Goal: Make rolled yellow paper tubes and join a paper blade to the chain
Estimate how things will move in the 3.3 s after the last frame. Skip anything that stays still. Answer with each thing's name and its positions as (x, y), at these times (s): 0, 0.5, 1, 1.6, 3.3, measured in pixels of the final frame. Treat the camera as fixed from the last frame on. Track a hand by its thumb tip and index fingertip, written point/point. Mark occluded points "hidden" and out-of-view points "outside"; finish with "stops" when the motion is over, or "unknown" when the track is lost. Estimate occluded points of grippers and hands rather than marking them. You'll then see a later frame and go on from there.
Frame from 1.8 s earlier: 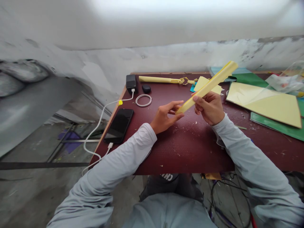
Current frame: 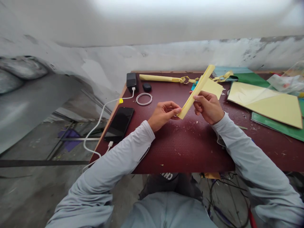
rolled yellow paper tube: (196, 92) (192, 93) (185, 100) (161, 99) (160, 104)
left hand: (183, 110)/(180, 111) (183, 115)/(183, 109) (183, 117)/(183, 114) (177, 110)/(174, 101) (178, 108)/(174, 102)
right hand: (193, 97)/(192, 95) (192, 99)/(188, 95) (187, 105)/(182, 101) (194, 107)/(190, 96) unknown

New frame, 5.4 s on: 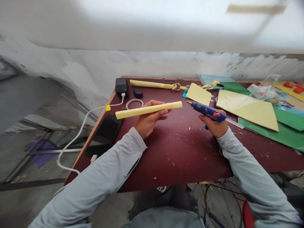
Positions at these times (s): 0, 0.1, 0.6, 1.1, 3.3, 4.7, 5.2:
rolled yellow paper tube: (149, 110) (149, 109) (153, 111) (154, 112) (165, 111) (173, 107) (171, 107)
blue hot glue gun: (208, 112) (211, 111) (193, 134) (196, 132) (211, 116) (204, 120) (203, 122)
left hand: (168, 111)/(163, 106) (168, 111)/(162, 105) (171, 113)/(165, 110) (171, 115)/(166, 110) (176, 121)/(171, 111) (176, 121)/(180, 120) (176, 120)/(181, 115)
right hand: (199, 117)/(205, 121) (201, 114)/(205, 118) (189, 135)/(188, 133) (191, 133)/(191, 133) (200, 121)/(199, 120) (195, 126)/(195, 124) (194, 128)/(196, 128)

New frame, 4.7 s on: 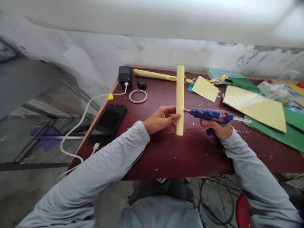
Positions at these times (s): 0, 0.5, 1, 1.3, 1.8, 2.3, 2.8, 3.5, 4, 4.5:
rolled yellow paper tube: (180, 100) (178, 99) (176, 98) (174, 95) (180, 99) (175, 99) (171, 100) (167, 104) (166, 106) (162, 100)
blue hot glue gun: (211, 116) (210, 118) (210, 120) (210, 120) (219, 108) (222, 108) (211, 113) (196, 117) (196, 115) (216, 105)
left hand: (183, 115)/(186, 115) (182, 114)/(187, 109) (181, 112)/(185, 107) (178, 109)/(183, 104) (180, 110)/(182, 102) (180, 112)/(181, 108) (177, 109)/(176, 108) (181, 112)/(175, 110) (181, 112)/(171, 111) (175, 105)/(167, 104)
right hand: (201, 121)/(201, 120) (199, 124)/(201, 124) (200, 126)/(203, 128) (200, 128)/(203, 127) (211, 113)/(207, 112) (212, 111)/(211, 114) (200, 116)/(205, 117) (196, 122)/(199, 118) (199, 118)/(202, 117) (211, 110)/(217, 107)

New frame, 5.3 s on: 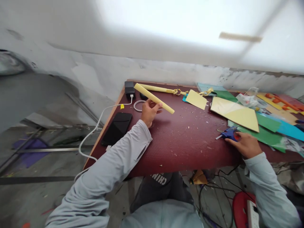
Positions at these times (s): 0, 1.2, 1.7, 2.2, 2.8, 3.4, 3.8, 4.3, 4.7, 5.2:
rolled yellow paper tube: (154, 98) (172, 109) (174, 106) (175, 106) (174, 109) stops
left hand: (163, 103)/(159, 101) (172, 112)/(171, 106) (165, 107)/(162, 103) (166, 108)/(164, 106) (168, 109)/(168, 108) (168, 108)/(168, 108) (168, 108)/(167, 108) (166, 106)/(165, 106) (164, 104)/(164, 105) (168, 109)/(167, 109)

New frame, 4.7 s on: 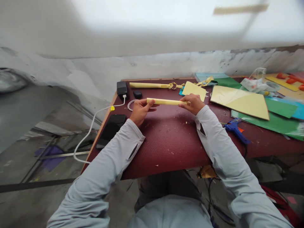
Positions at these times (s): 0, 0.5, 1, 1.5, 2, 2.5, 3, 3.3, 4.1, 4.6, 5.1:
left hand: (155, 100)/(156, 101) (160, 106)/(161, 105) (158, 104)/(159, 104) (157, 104)/(158, 104) (155, 102)/(156, 103) (158, 105)/(159, 105) (156, 103)/(156, 103) (157, 104)/(157, 105) stops
right hand: (179, 105)/(180, 103) (177, 108)/(178, 104) (179, 106)/(180, 102) (180, 105)/(181, 101) (183, 103)/(183, 99) (179, 107)/(183, 103) (182, 103)/(182, 98) (184, 101)/(184, 101) (183, 101)/(184, 101) stops

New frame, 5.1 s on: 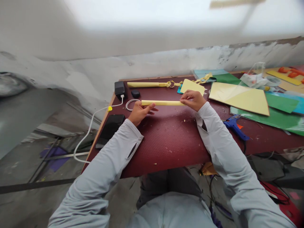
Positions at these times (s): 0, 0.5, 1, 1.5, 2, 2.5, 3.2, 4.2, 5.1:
rolled yellow paper tube: (164, 103) (164, 104) (164, 104) (163, 102) (165, 99) (166, 98) (168, 99) (173, 97) (173, 102)
left hand: (156, 104)/(156, 105) (156, 105)/(157, 105) (156, 105)/(156, 105) (154, 102)/(156, 104) (153, 102)/(156, 102) (150, 102)/(150, 102) (152, 103)/(152, 103) (154, 104)/(152, 105) (165, 121)/(167, 105)

